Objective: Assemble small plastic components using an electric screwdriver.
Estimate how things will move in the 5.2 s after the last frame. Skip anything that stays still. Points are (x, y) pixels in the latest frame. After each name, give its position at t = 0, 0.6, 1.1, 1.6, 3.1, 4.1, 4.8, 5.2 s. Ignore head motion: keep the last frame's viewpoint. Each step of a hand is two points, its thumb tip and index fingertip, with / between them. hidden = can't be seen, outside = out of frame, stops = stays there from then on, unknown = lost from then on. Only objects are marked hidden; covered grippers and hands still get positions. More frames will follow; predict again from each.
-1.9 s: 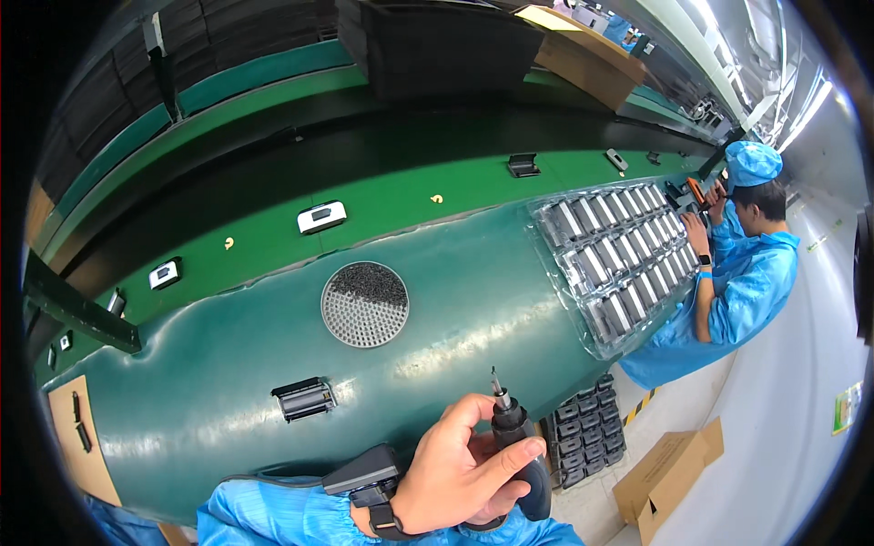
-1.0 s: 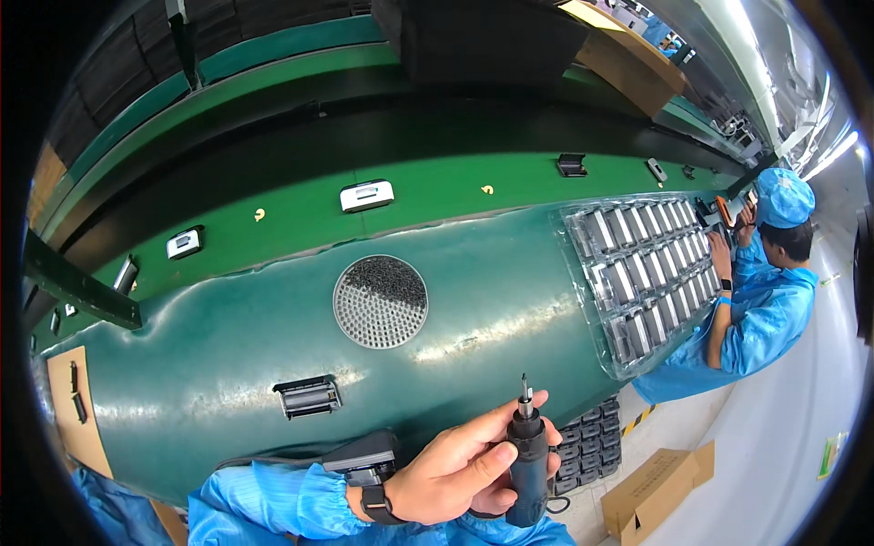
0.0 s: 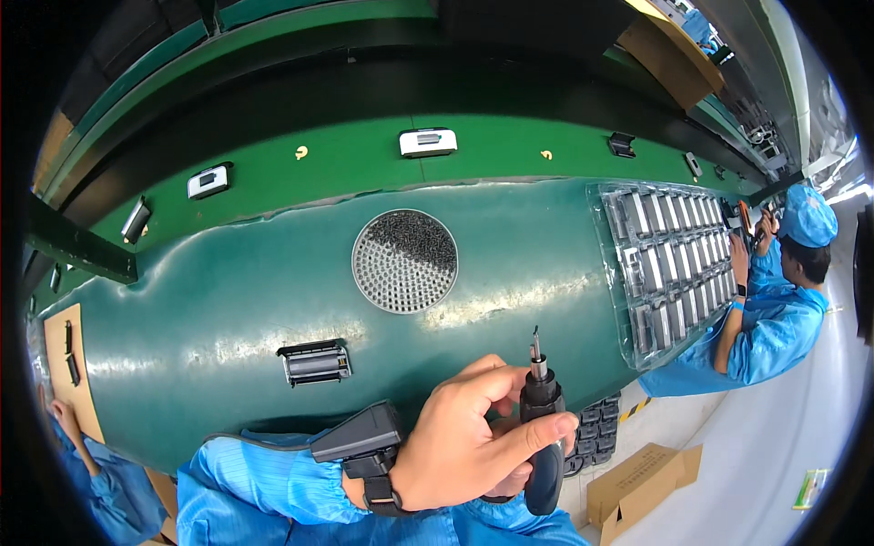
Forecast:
black electric screwdriver: (544, 434) (544, 430) (544, 431) (544, 431) (551, 393) (552, 398) (563, 394) (606, 380)
left hand: (565, 427)/(544, 396) (563, 417)/(535, 399) (565, 420)/(539, 398) (552, 418)/(538, 391) (520, 389)/(517, 375) (506, 390)/(513, 330) (541, 367)/(564, 343) (607, 356)/(628, 331)
right hand: (511, 477)/(555, 440) (509, 469)/(554, 437) (514, 471)/(560, 435) (515, 465)/(562, 422) (551, 416)/(569, 373) (541, 421)/(562, 376) (551, 402)/(559, 366) (593, 377)/(575, 362)

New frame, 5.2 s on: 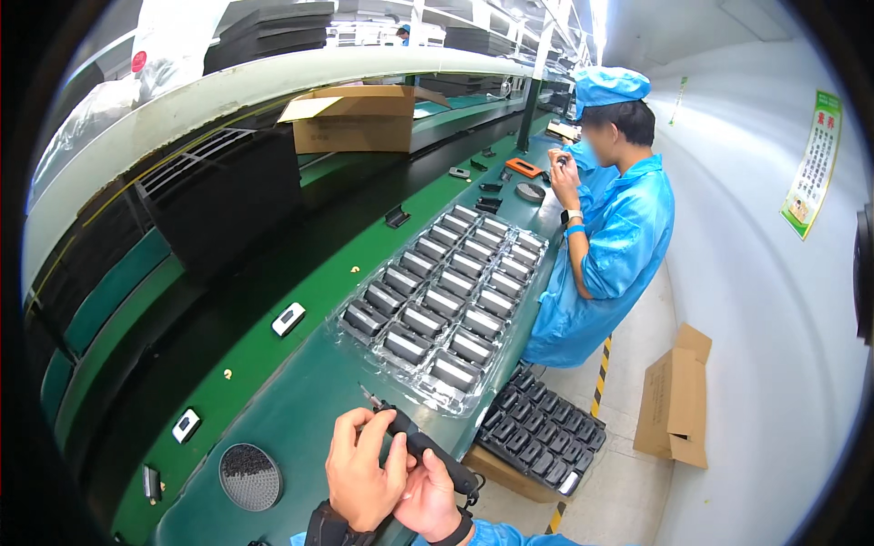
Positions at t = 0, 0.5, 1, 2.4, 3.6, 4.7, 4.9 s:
black electric screwdriver: (427, 450) (427, 454) (428, 441) (387, 359) (399, 338) (388, 352) (374, 374)
left hand: (395, 442)/(387, 418) (394, 449)/(383, 424) (399, 435)/(389, 404) (358, 328)/(342, 300) (387, 336)/(373, 293) (365, 360)/(344, 320) (367, 417)/(321, 380)
right hand: (429, 450)/(405, 451) (417, 457)/(407, 437) (425, 448)/(389, 429) (359, 360)/(325, 348) (407, 368)/(392, 344) (404, 380)/(387, 346) (381, 401)/(369, 353)

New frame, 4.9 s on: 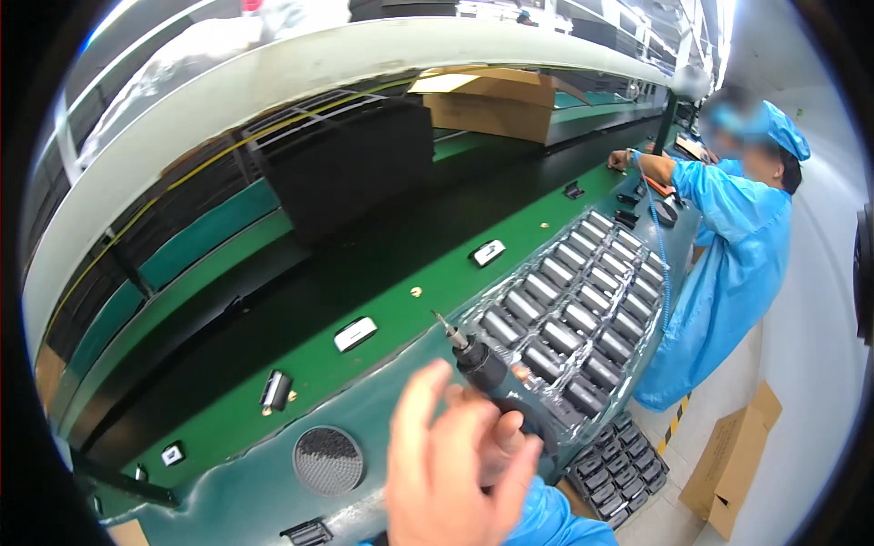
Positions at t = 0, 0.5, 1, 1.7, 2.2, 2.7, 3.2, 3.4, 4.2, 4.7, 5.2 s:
black electric screwdriver: (511, 393) (485, 460) outside outside outside (313, 543) (353, 483) (336, 491) (339, 508) outside outside
black plastic housing: (307, 532) (321, 533) (310, 528) (298, 531) (295, 530) (303, 530) (334, 527) (330, 528) (310, 531) stops
left hand: (517, 449)/(489, 411) outside outside/(319, 529) outside/(326, 531) outside/(325, 531) outside/(323, 528) (363, 545)/(361, 528) outside/(356, 530) outside/(332, 526) stops
right hand: (514, 424)/(507, 370) (484, 469)/(490, 431) outside outside/(303, 533) outside/(298, 532) outside/(298, 525) (399, 512)/(332, 455) (366, 523)/(316, 466) outside/(322, 492) outside/(322, 544) outside/(334, 541)

